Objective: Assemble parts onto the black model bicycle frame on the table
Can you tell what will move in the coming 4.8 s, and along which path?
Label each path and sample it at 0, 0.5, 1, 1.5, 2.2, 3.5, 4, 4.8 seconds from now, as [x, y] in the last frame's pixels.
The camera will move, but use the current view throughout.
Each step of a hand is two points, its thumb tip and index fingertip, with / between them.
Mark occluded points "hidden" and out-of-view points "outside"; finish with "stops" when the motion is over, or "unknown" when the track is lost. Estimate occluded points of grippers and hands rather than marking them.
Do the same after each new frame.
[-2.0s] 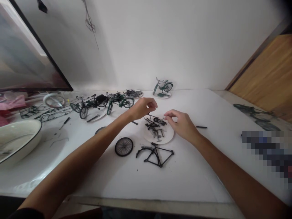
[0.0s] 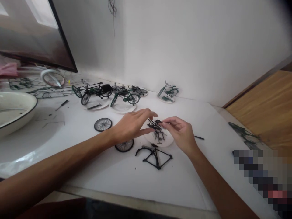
thin black forked bicycle stay: [155, 123] [156, 124] [158, 124] [157, 120] [156, 120] [150, 118] [149, 121] [150, 120]
left hand: [153, 130]/[155, 118] [154, 124]/[155, 117] [156, 127]/[156, 129] [154, 125]/[151, 128] [150, 124]/[149, 123] [144, 125]/[140, 127] [143, 127]/[140, 131] [144, 129]/[143, 133]
right hand: [163, 123]/[163, 123] [162, 123]/[162, 124] [162, 124]/[162, 125] [163, 124]/[162, 124] [161, 134]/[158, 132] [162, 124]/[166, 123] [159, 126]/[161, 126] [159, 126]/[162, 126]

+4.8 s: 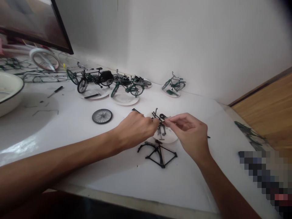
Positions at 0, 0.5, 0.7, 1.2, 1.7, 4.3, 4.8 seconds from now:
small black screwdriver: [209, 137] [209, 137] [209, 137] [209, 137] [209, 137] hidden [193, 119]
thin black forked bicycle stay: [156, 114] [160, 114] [160, 114] [160, 116] [160, 117] [159, 115] [160, 121]
left hand: [149, 124]/[147, 128] [154, 125]/[151, 129] [154, 125]/[152, 128] [153, 126]/[151, 129] [154, 126]/[151, 129] [155, 120]/[151, 122] [157, 124]/[153, 124]

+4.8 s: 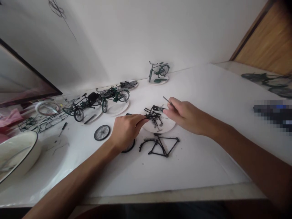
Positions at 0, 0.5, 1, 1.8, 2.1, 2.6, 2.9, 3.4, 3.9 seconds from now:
small black screwdriver: [169, 102] [171, 99] [194, 126] [177, 142] [175, 144] [175, 144] [176, 143] [174, 145] [174, 146]
thin black forked bicycle stay: [150, 115] [159, 130] [156, 152] [159, 154] stops
left hand: [147, 120]/[146, 121] [146, 140]/[144, 149] [140, 150]/[142, 157] [142, 150]/[144, 156] [139, 149]/[143, 156] stops
right hand: [165, 110]/[176, 114] [168, 102]/[166, 103] [184, 125]/[179, 121] [170, 147]/[167, 141] [168, 149]/[165, 145] [169, 149]/[166, 143] [169, 149]/[167, 143] [168, 149]/[164, 144] [167, 148]/[165, 145]

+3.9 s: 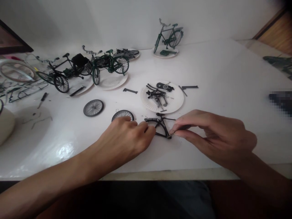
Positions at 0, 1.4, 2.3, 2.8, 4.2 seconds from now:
small black screwdriver: [182, 128] [175, 129] [175, 131] [172, 131] [178, 129]
right hand: [176, 129]/[175, 125] [176, 125]/[172, 120] [177, 126]/[171, 124] [180, 133]/[169, 129] [183, 121]/[174, 124]

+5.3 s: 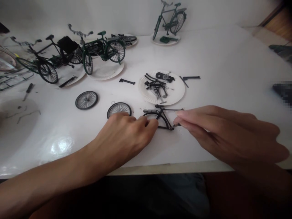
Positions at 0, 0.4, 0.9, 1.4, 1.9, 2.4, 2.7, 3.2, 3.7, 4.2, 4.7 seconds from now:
black model bicycle frame: [164, 117] [164, 117] [164, 117] [164, 117] [164, 117] [164, 117] [164, 117] [163, 117] [166, 119] [165, 119] [159, 112]
small black screwdriver: [178, 125] [177, 125] [176, 125] [182, 120] [184, 118] [183, 119] [184, 119] [185, 118] [185, 121] [186, 125] [181, 129]
left hand: [134, 126]/[144, 130] [134, 126]/[143, 132] [135, 125]/[143, 131] [135, 126]/[143, 133] [134, 125]/[144, 131] [134, 125]/[144, 131] [142, 125]/[151, 129] [144, 127]/[153, 131] [143, 128]/[154, 130] [141, 129]/[155, 130] [142, 127]/[152, 129]
right hand: [181, 119]/[174, 116] [183, 121]/[176, 116] [179, 120]/[173, 111] [179, 115]/[176, 113] [176, 116]/[176, 115] [176, 117]/[180, 119] [175, 120]/[177, 117] [175, 119]/[181, 118] unknown

